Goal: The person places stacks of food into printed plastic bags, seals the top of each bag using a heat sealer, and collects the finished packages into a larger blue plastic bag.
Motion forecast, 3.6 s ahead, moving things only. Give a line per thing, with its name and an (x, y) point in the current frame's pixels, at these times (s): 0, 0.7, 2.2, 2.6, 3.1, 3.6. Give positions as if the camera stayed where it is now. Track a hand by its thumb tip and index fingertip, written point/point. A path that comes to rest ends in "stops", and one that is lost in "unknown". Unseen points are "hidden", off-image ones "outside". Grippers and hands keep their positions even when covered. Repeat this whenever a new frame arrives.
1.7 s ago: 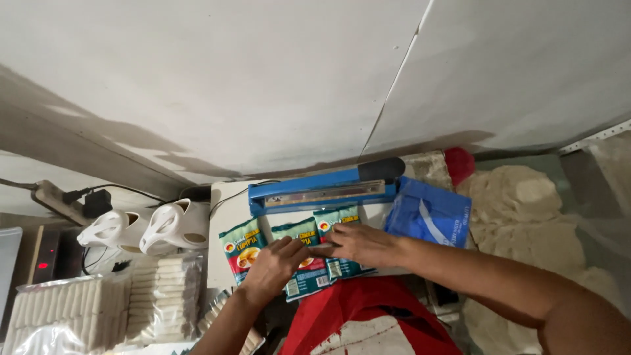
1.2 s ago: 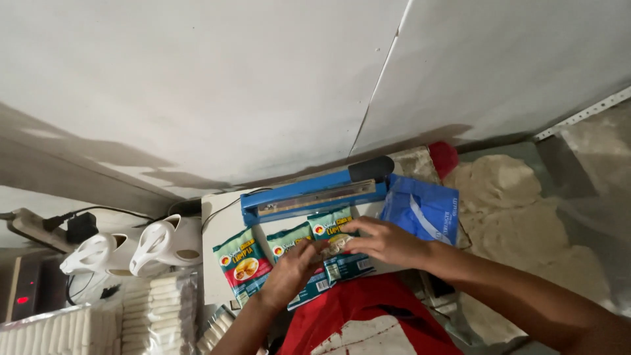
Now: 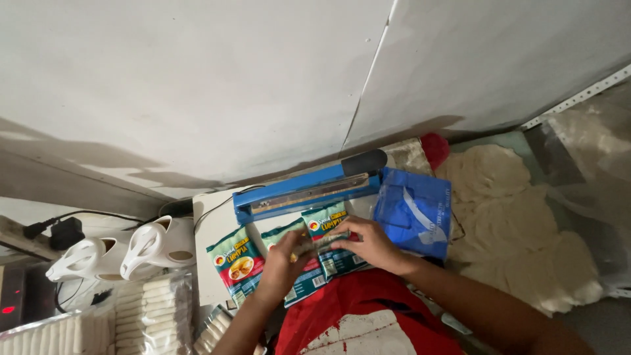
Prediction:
green printed lumpia packet: (321, 248) (343, 235) (328, 217) stops
left hand: (315, 253)/(311, 244) (328, 216)/(330, 220) (314, 195)/(316, 202) (312, 193)/(317, 201) (311, 193)/(317, 201) (318, 200)/(318, 203)
right hand: (333, 247)/(331, 235) (349, 194)/(354, 195) (305, 164)/(321, 170) stops

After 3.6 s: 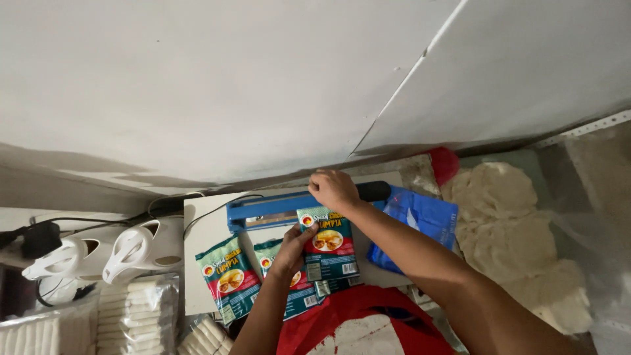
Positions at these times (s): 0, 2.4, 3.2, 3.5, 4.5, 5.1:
green printed lumpia packet: (327, 242) (288, 271) stops
green printed lumpia packet: hidden outside (299, 278) (295, 278) (299, 285) (309, 285)
left hand: (321, 225)/(319, 225) outside (291, 293)/(283, 275) (289, 289)/(275, 268) (293, 294)/(291, 277) (285, 299)/(317, 279)
right hand: (314, 183)/(325, 192) (266, 325)/(249, 315) (312, 287)/(298, 255) (308, 286)/(287, 283) (331, 285)/(310, 282) (335, 279)/(328, 282)

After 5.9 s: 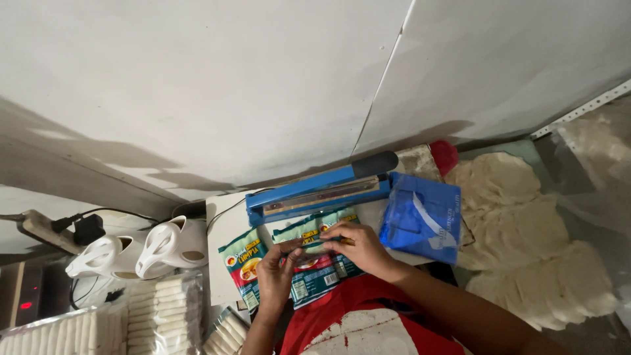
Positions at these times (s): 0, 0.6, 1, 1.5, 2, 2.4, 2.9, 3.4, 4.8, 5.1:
green printed lumpia packet: (314, 251) (349, 254) (351, 218) (344, 222) (344, 223) (345, 223) (343, 222) (344, 222) (350, 242) (352, 238)
left hand: (301, 252)/(301, 246) (337, 235)/(331, 236) (340, 201)/(342, 206) (332, 197)/(339, 204) (329, 194)/(337, 202) (329, 193)/(335, 203) (328, 187)/(335, 200) (325, 193)/(338, 199) (233, 319)/(218, 312) (225, 350)/outside
right hand: (324, 247)/(320, 238) (362, 208)/(360, 198) (358, 165)/(360, 158) (325, 159)/(337, 160) (315, 179)/(334, 170) (315, 178)/(334, 171) (315, 177)/(334, 170) (314, 180)/(334, 172) (364, 247)/(364, 245) (351, 247)/(354, 246)

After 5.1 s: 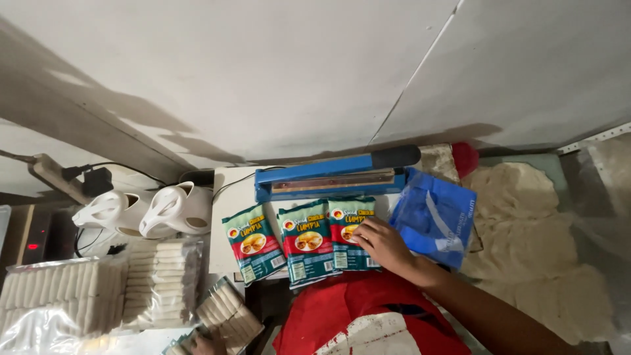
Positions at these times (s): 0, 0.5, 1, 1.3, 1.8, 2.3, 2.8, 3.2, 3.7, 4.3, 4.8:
green printed lumpia packet: (187, 346) (184, 342) (201, 289) (296, 237) (349, 227) (340, 236) (367, 231) (371, 229) (370, 228) (359, 228) (359, 223)
left hand: (215, 319)/(200, 329) (218, 308)/(205, 320) (221, 304)/(205, 303) (303, 267)/(275, 254) (342, 234)/(336, 214) (323, 240)/(329, 240) (346, 247)/(373, 224) (338, 238)/(373, 228) (351, 236)/(363, 223) (353, 226)/(347, 209) (336, 214)/(339, 217)
right hand: (354, 238)/(357, 237) (337, 238)/(338, 237) (278, 294)/(265, 272) (301, 254)/(296, 227) (360, 236)/(347, 216) (358, 235)/(331, 231) (389, 234)/(386, 227) (389, 229)/(386, 227) (394, 226)/(389, 222) (364, 226)/(369, 223) (377, 213)/(377, 210)

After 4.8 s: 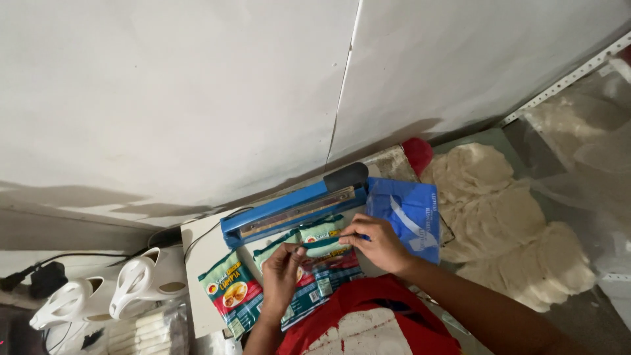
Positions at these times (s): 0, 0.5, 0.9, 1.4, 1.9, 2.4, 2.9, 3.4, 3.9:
green printed lumpia packet: (324, 257) (346, 238) (321, 229) (318, 233) stops
left hand: (302, 252)/(306, 254) (329, 224)/(332, 228) (301, 216)/(307, 219) (297, 216)/(306, 219) stops
right hand: (340, 242)/(340, 239) (349, 196)/(352, 193) (338, 163)/(332, 164) (299, 190)/(309, 180) (301, 195)/(317, 186) stops

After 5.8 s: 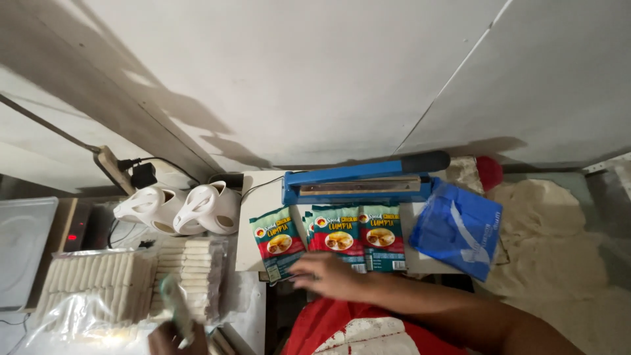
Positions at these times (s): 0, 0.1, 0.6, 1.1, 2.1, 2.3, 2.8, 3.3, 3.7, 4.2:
green printed lumpia packet: (177, 309) (202, 275) (345, 226) (346, 237) (365, 242) (371, 243) (370, 243) (361, 236) (384, 239) (379, 206)
left hand: (194, 324)/(182, 328) (223, 282)/(202, 290) (341, 243)/(335, 225) (338, 255)/(348, 230) (352, 255)/(355, 239) (342, 253)/(381, 241) (335, 259)/(374, 241) (344, 230)/(344, 228) (375, 221)/(379, 220) (368, 189)/(368, 195)
right hand: (297, 286)/(289, 274) (278, 304)/(260, 260) (354, 239)/(346, 220) (363, 245)/(348, 232) (389, 250)/(388, 245) (389, 247)/(386, 240) (374, 259)/(370, 230) (380, 233)/(379, 224) (399, 202)/(398, 203) (403, 161)/(400, 158)

